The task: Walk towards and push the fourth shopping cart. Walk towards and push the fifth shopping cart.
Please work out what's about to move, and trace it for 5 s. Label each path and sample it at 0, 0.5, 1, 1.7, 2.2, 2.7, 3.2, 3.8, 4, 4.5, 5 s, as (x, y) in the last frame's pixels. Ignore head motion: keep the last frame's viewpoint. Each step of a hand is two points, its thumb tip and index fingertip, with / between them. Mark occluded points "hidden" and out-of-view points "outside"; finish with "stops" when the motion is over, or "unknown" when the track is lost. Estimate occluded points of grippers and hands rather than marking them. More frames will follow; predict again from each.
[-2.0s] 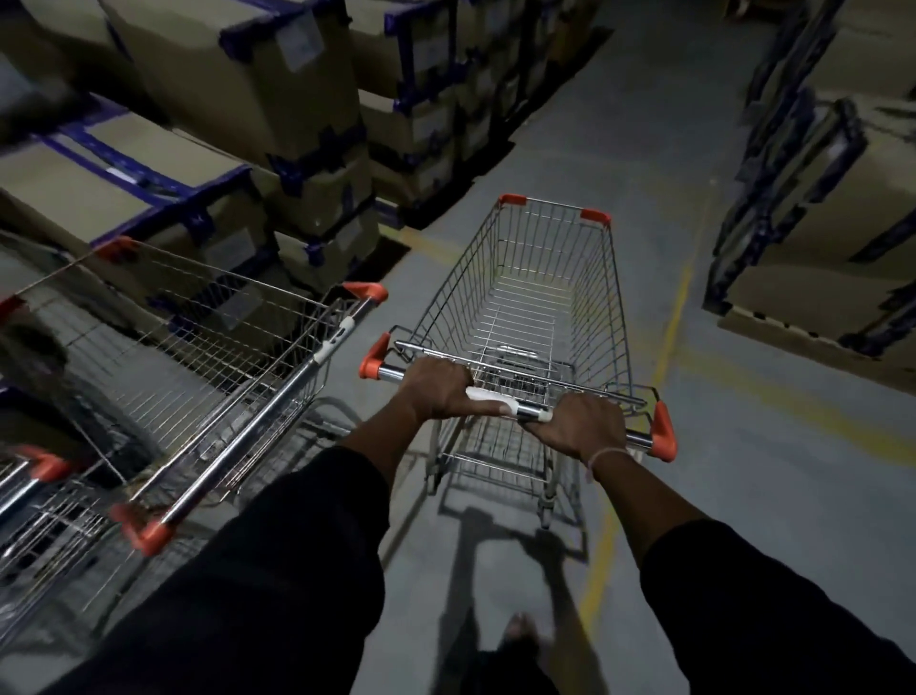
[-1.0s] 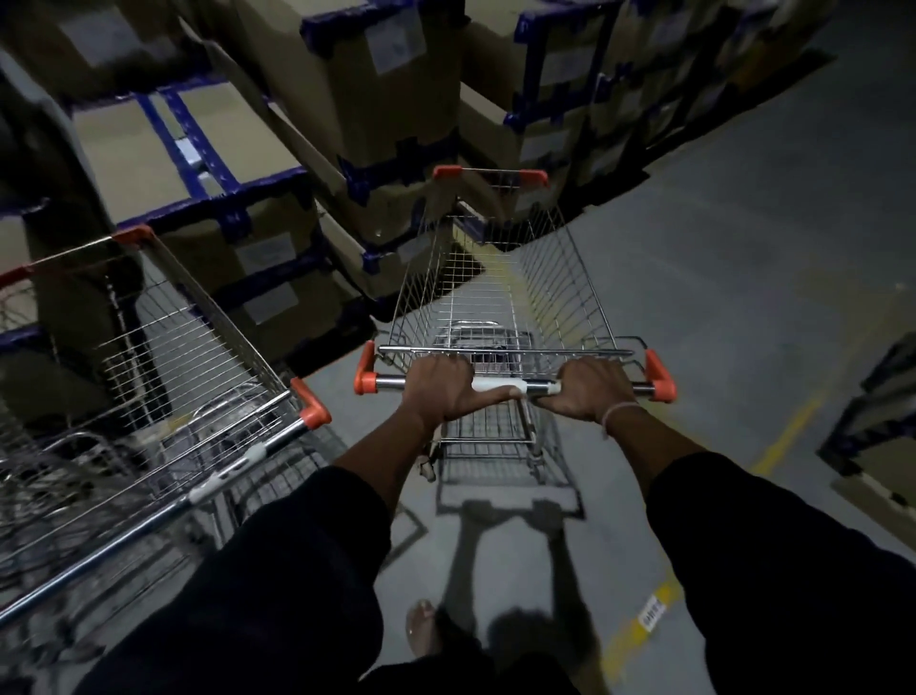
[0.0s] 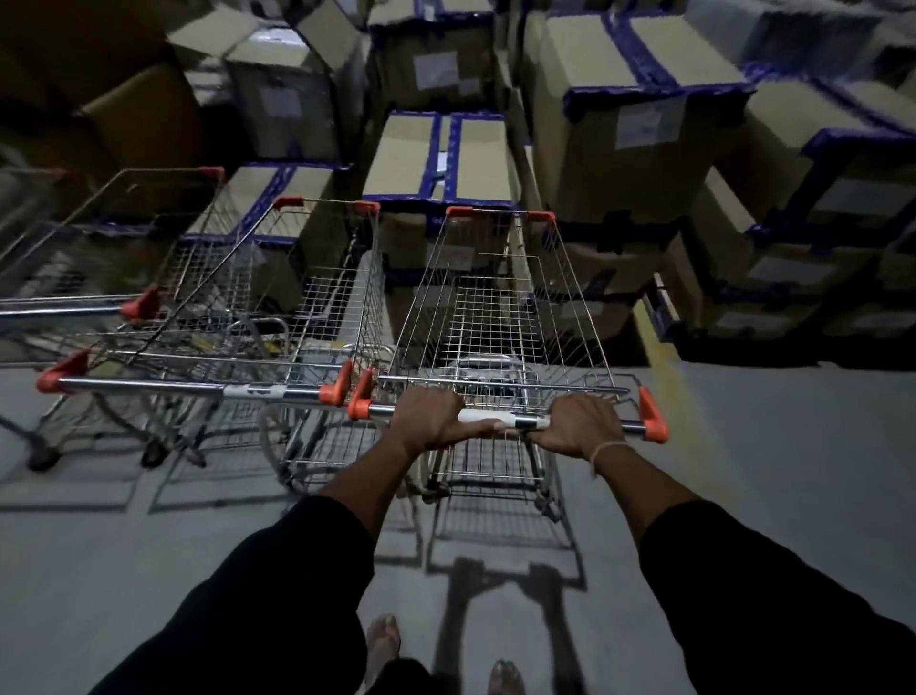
shopping cart with two red front corners and white handle label: (498, 320) (482, 313) (467, 304) (467, 304) hidden hidden hidden hidden hidden hidden hidden
left hand: (496, 428)/(443, 428) (493, 422)/(441, 421) (450, 448)/(425, 404) outside outside unknown
right hand: (511, 432)/(560, 428) (514, 422)/(557, 417) (462, 448)/(490, 395) outside/(30, 672) outside unknown

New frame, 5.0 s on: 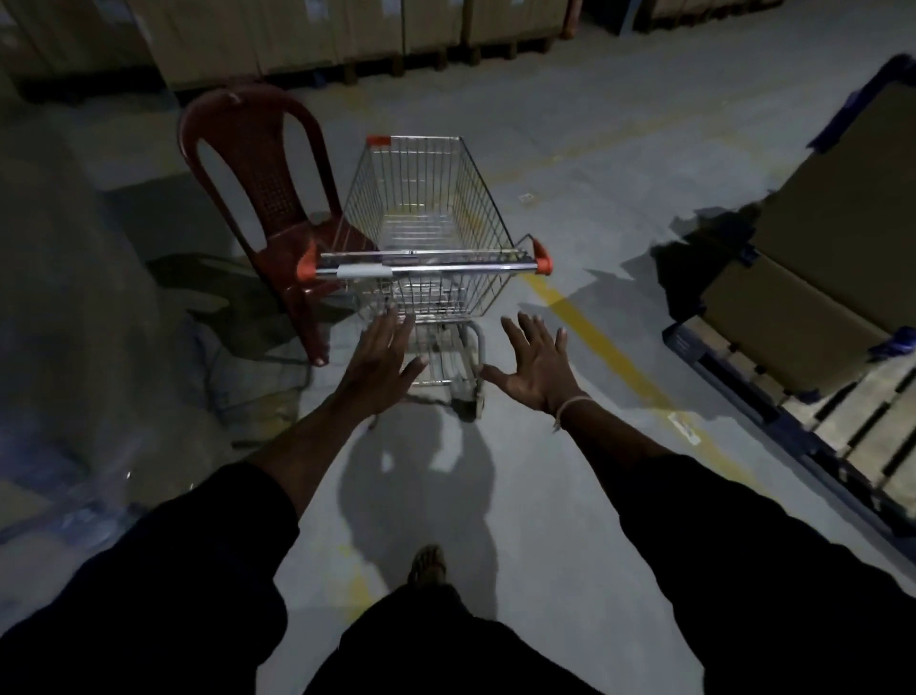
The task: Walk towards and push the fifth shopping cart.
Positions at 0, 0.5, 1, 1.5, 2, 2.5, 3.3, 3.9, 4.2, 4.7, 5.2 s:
shopping cart with one red front corner and white handle label: (422, 234) (418, 230) (420, 240) (431, 265) (441, 305) (427, 357) (414, 549) outside outside outside hidden
left hand: (422, 356)/(406, 322) (428, 260)/(393, 281) (466, 277)/(419, 302) (518, 326)/(469, 354) (549, 413)/(496, 443) (608, 520)/(528, 556) outside outside outside unknown
right hand: (482, 363)/(508, 319) (446, 264)/(466, 272) (466, 281)/(505, 297) (522, 330)/(551, 330) (581, 412)/(596, 408) (606, 521)/(616, 488) outside/(761, 678) outside outside unknown

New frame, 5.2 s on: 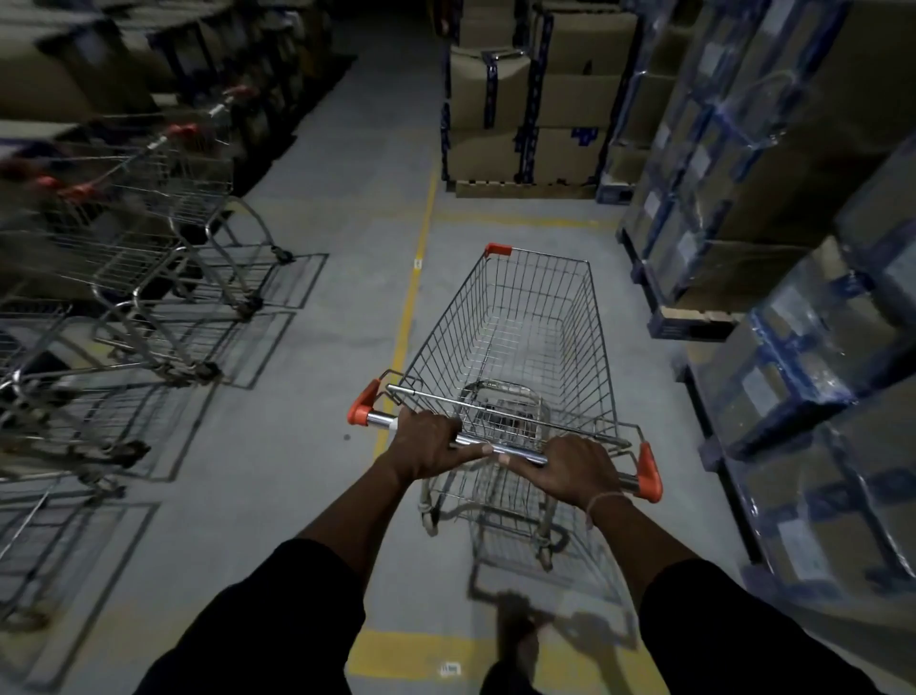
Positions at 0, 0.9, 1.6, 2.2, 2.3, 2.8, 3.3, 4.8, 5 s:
shopping cart with one red front corner and white handle label: (518, 351) (438, 229) (399, 168) (380, 135) (376, 132) (348, 111) (321, 100) (221, 100) (217, 100)
left hand: (489, 452)/(444, 447) (434, 261)/(395, 272) (401, 180)/(373, 188) (390, 130)/(365, 146) (388, 124)/(363, 142) (364, 98)/(343, 115) (340, 88)/(323, 99) (272, 65)/(263, 82) (270, 62)/(262, 81)
right hand: (503, 460)/(556, 471) (446, 257)/(479, 272) (413, 189)/(435, 191) (397, 140)/(414, 143) (395, 135)/(412, 138) (373, 111)/(384, 113) (350, 93)/(358, 95) (280, 76)/(281, 76) (276, 75)/(277, 75)

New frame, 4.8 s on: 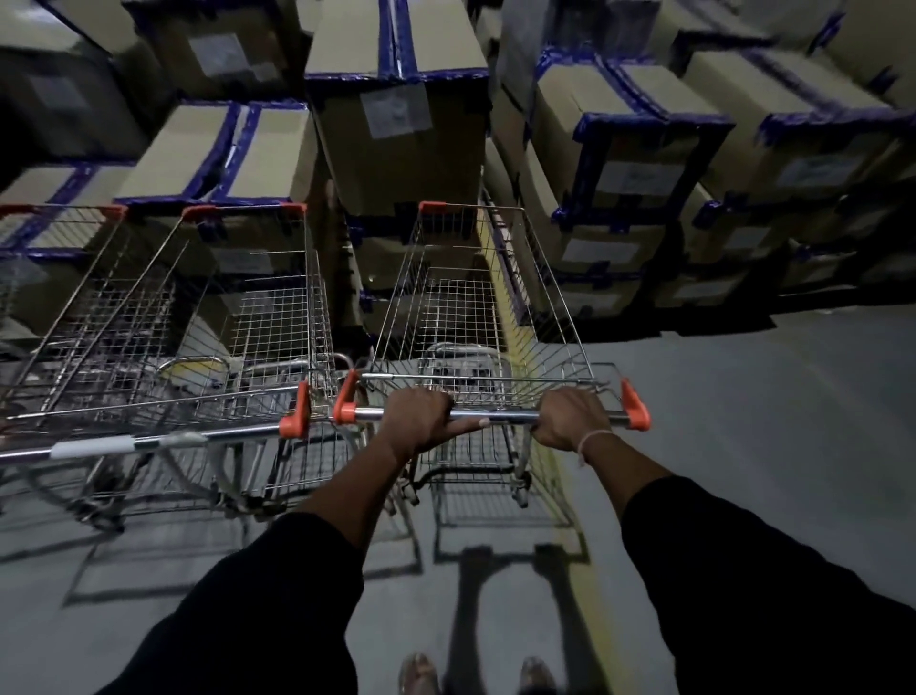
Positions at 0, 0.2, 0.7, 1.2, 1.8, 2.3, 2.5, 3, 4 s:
shopping cart with one red front corner and white handle label: (469, 312) (462, 309) (451, 302) (447, 305) (445, 307) (468, 302) stops
left hand: (488, 425)/(435, 422) (491, 415)/(439, 418) (489, 408)/(436, 415) (490, 416)/(437, 419) (476, 420)/(437, 413) (402, 456)/(379, 409) (324, 467)/(310, 409) (218, 443)/(221, 408) (173, 450)/(172, 437)
right hand: (540, 427)/(550, 425) (540, 413)/(549, 412) (538, 409)/(546, 409) (539, 416)/(549, 411) (518, 427)/(538, 405) (404, 458)/(423, 401) (324, 472)/(353, 402) (229, 453)/(251, 411) (207, 449)/(272, 425)

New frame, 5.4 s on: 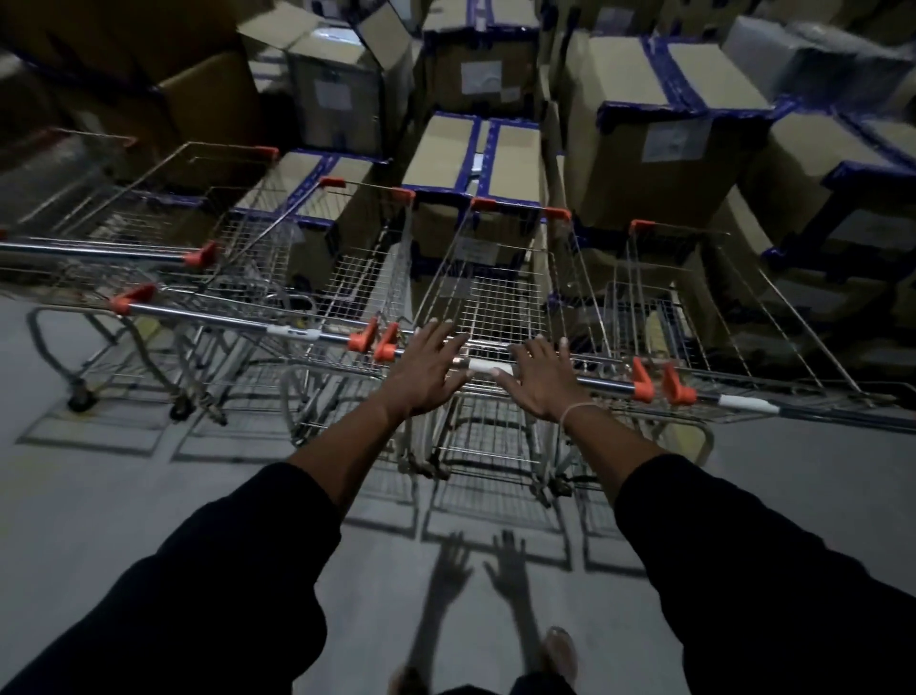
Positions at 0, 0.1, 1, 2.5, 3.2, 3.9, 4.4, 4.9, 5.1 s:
shopping cart with two red front corners and small handle sticker: (322, 269) (322, 269) (340, 278) (363, 282) stops
shopping cart with one red front corner and plain handle: (172, 215) (172, 215) (172, 215) (172, 215) (198, 222) (181, 227) (161, 239) stops
left hand: (472, 373)/(457, 342) (441, 369)/(426, 341) (272, 326)/(262, 321) (65, 328)/(92, 305) (52, 249)/(72, 245) (21, 252)/(29, 258) outside outside outside
right hand: (495, 367)/(513, 348) (457, 365)/(475, 343) (286, 319)/(323, 332) (120, 306)/(175, 298) (116, 252)/(138, 253) (59, 261)/(93, 263) (20, 282)/(55, 281) (7, 289)/(55, 294) (17, 292)/(53, 293)

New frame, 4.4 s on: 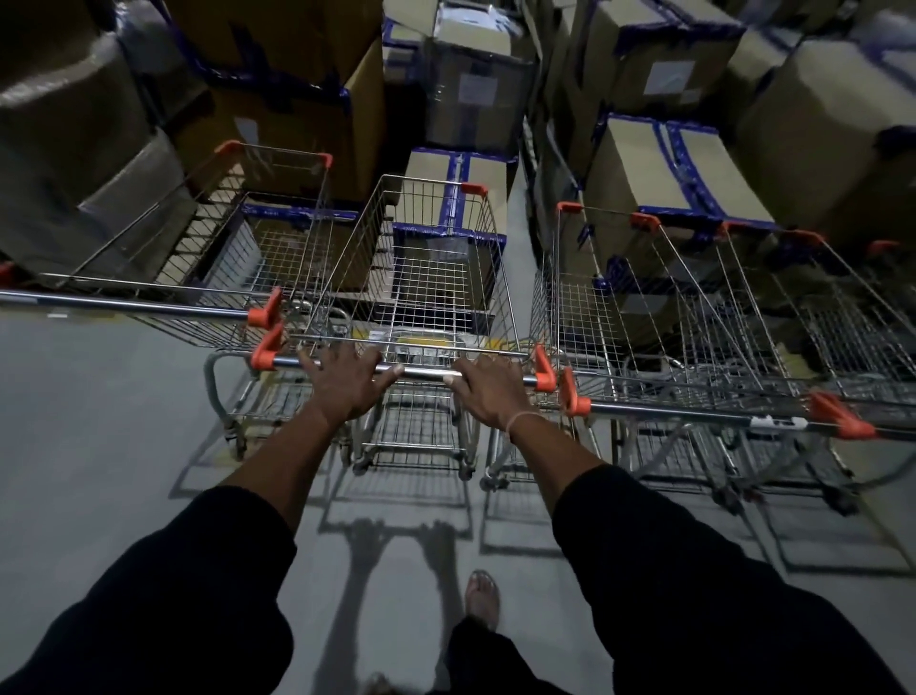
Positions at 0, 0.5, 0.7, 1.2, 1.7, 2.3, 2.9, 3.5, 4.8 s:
shopping cart with two red front corners and plain handle: (222, 244) (222, 244) (222, 244) (222, 244) (222, 244) (235, 246) (196, 257) (173, 268) (167, 299)
left hand: (401, 368)/(376, 362) (411, 383)/(386, 375) (412, 382)/(386, 378) (366, 393)/(357, 361) (231, 340)/(222, 321) (123, 303)/(120, 304) (85, 341)/(93, 333) (98, 356)/(99, 348) (360, 435)/(365, 376)
right hand: (451, 378)/(456, 367) (460, 392)/(468, 385) (461, 393)/(467, 384) (429, 388)/(461, 375) (246, 331)/(281, 309) (190, 314)/(225, 309) (145, 347)/(211, 345) (154, 359)/(221, 362) (457, 440)/(498, 392)

